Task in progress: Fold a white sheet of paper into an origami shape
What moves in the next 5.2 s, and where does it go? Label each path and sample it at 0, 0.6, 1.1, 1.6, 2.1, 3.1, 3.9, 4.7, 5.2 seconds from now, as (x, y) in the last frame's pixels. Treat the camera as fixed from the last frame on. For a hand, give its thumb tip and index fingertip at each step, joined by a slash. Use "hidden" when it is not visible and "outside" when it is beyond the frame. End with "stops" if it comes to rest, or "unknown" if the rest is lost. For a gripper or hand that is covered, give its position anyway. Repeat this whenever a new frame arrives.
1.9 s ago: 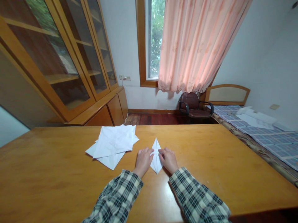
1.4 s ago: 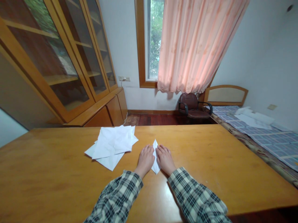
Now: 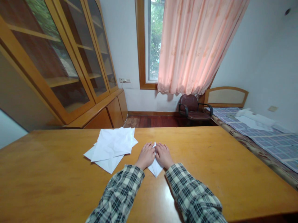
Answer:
folded white origami paper: (156, 160) (155, 159) (155, 158) (155, 159) (157, 155) (150, 146) (154, 151) (155, 158) (154, 159)
left hand: (154, 153)/(156, 149) (152, 160)/(152, 157) (152, 168)/(153, 157) (152, 165)/(152, 157) (159, 164)/(155, 151) (148, 151)/(150, 151) (152, 155)/(152, 159) (151, 156)/(149, 148) (148, 155)/(149, 148)
right hand: (157, 153)/(153, 148) (161, 155)/(161, 150) (160, 157)/(160, 153) (160, 155)/(161, 156) (162, 150)/(163, 150) (162, 149)/(163, 143) (161, 150)/(160, 151) (160, 151)/(157, 151) (159, 153)/(157, 151)

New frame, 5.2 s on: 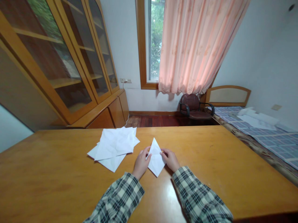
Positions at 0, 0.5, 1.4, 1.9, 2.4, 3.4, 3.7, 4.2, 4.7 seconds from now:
left hand: (150, 154)/(151, 147) (151, 161)/(157, 161) (152, 170)/(158, 160) (146, 164)/(155, 158) (148, 163)/(156, 158) (158, 166)/(159, 154) (158, 167)/(158, 152) (157, 167)/(159, 152) (160, 165)/(160, 154)
right hand: (161, 152)/(159, 151) (161, 154)/(159, 152) (163, 155)/(159, 155) (162, 151)/(160, 156) (164, 154)/(162, 158) (163, 155)/(162, 150) (162, 156)/(162, 152) (162, 156)/(162, 153) (161, 156)/(161, 154)

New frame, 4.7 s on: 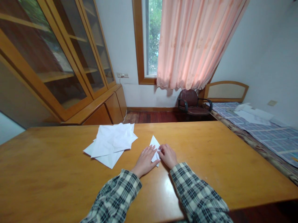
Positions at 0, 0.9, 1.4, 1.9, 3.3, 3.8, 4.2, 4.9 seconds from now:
left hand: (158, 161)/(158, 150) (158, 162)/(158, 148) (159, 162)/(157, 147) (158, 162)/(157, 147) (149, 151)/(144, 151) (149, 151)/(146, 152) (149, 151)/(147, 156) (152, 151)/(152, 153)
right hand: (159, 152)/(160, 150) (159, 149)/(164, 148) (161, 145)/(166, 147) (162, 148)/(162, 148) (159, 152)/(159, 151) (158, 153)/(157, 151) (156, 154)/(155, 152) (156, 154)/(155, 152)

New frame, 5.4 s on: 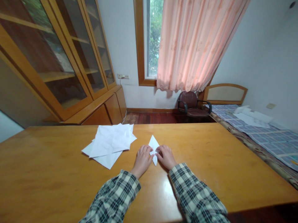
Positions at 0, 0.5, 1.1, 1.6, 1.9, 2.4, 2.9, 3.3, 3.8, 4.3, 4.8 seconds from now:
left hand: (153, 155)/(153, 152) (153, 157)/(153, 152) (154, 160)/(153, 152) (154, 163)/(153, 151) (155, 164)/(153, 151) (151, 151)/(153, 150) (150, 150)/(151, 144) (150, 151)/(152, 148) (149, 153)/(154, 150) stops
right hand: (157, 154)/(156, 151) (157, 154)/(156, 153) (157, 153)/(156, 153) (157, 154)/(156, 152) (157, 152)/(156, 150) (157, 150)/(156, 145) (158, 150)/(157, 145) (159, 150)/(156, 146) (158, 151)/(155, 149) stops

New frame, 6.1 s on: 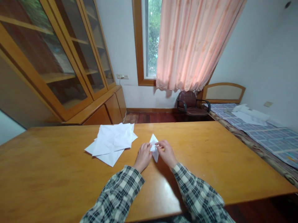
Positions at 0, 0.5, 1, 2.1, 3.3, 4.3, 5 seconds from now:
left hand: (151, 151)/(154, 146) (150, 151)/(153, 146) (151, 151)/(153, 146) (153, 150)/(154, 144) (145, 154)/(153, 149) (149, 153)/(151, 148) (148, 147)/(147, 149)

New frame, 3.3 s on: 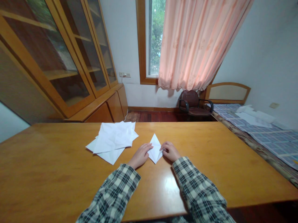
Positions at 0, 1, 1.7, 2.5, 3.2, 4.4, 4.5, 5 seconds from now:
left hand: (146, 153)/(154, 148) (150, 152)/(152, 147) (148, 147)/(147, 148) (148, 146)/(148, 148) (148, 145)/(148, 144) stops
right hand: (164, 151)/(160, 151) (163, 149)/(162, 150) (163, 145)/(163, 147) (164, 146)/(163, 147) (163, 144)/(161, 143) (162, 141)/(160, 144) (162, 141)/(159, 145) (162, 144)/(159, 143)

